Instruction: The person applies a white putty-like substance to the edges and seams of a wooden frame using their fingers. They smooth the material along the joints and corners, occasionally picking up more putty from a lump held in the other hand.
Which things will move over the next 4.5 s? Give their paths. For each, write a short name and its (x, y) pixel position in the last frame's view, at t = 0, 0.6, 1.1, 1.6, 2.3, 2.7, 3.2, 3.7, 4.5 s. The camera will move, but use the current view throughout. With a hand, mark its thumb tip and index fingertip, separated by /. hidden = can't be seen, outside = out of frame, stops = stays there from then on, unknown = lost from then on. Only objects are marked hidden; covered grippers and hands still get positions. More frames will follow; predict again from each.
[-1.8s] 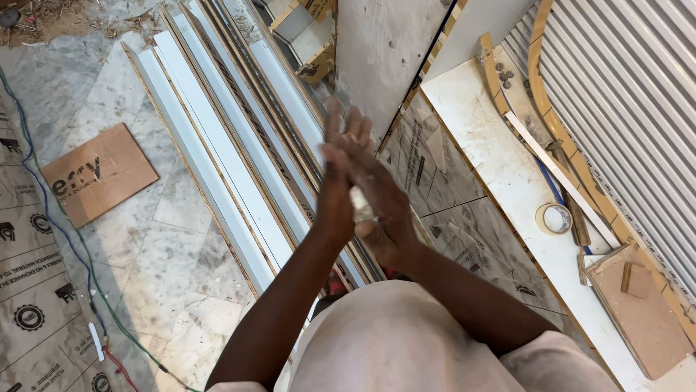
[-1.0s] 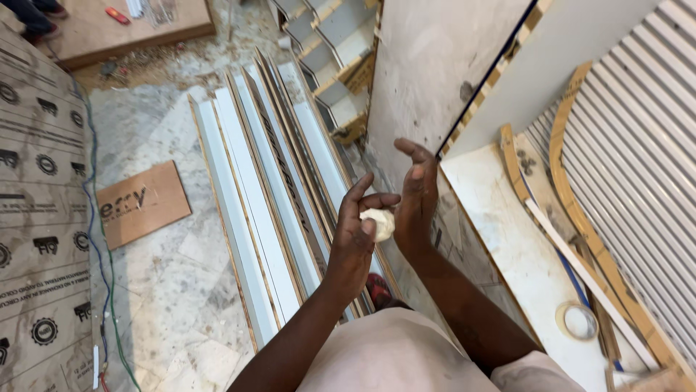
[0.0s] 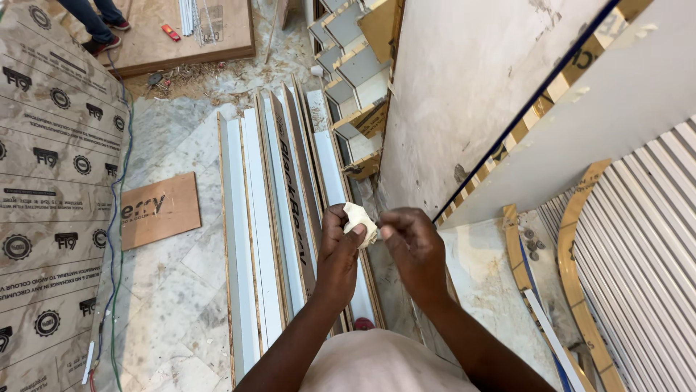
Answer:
lump of white putty: (360, 225) (367, 213) (338, 198) (347, 197) (356, 196) (370, 194) (387, 206) (386, 207) (368, 199)
left hand: (357, 225)/(357, 211) (365, 215)/(365, 197) (338, 191)/(341, 179) (322, 188)/(344, 190) (360, 186)/(369, 190) (386, 200)/(381, 197) (397, 200)/(396, 205) (400, 201)/(397, 207) (379, 193)/(378, 199)
right hand: (387, 230)/(387, 220) (385, 219)/(379, 221) (342, 210)/(346, 200) (308, 219)/(327, 209) (422, 237)/(423, 234) (437, 235)/(439, 230) (435, 236)/(437, 233) (433, 236)/(435, 232) (435, 240)/(430, 243)

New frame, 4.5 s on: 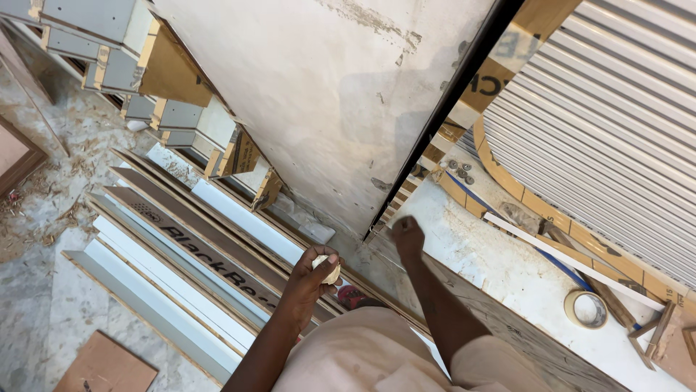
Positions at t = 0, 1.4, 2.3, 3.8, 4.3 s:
lump of white putty: (326, 269) (304, 274) (276, 248) (273, 236) (278, 256)
small flat white scraper strip: hidden (388, 219) (275, 253) (282, 251) (273, 236)
left hand: (334, 258)/(334, 257) (311, 274)/(314, 257) (241, 251)/(276, 229) (252, 234)/(266, 221) (258, 238)/(285, 239)
right hand: (397, 222)/(395, 227) (356, 243)/(366, 230) (296, 256)/(294, 269) (294, 255)/(296, 259) (276, 277)/(296, 246)

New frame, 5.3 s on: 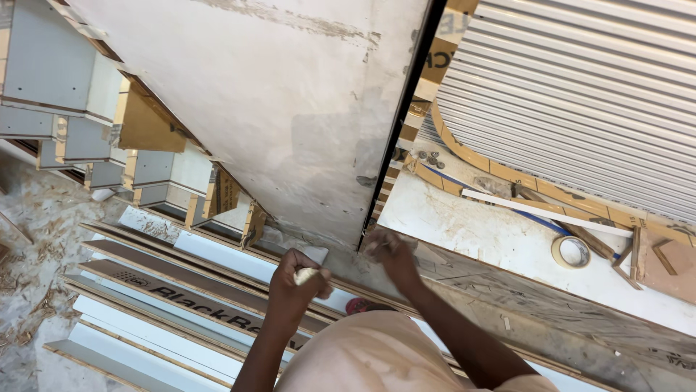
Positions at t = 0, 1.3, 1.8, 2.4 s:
lump of white putty: (306, 277) (341, 267) (337, 272) (331, 276)
left hand: (324, 270)/(316, 268) (335, 254)/(346, 250) (333, 258)/(343, 254) (326, 263)/(336, 258)
right hand: (372, 243)/(369, 236) (381, 216)/(381, 213) (386, 209)/(387, 213) (382, 216)/(403, 206)

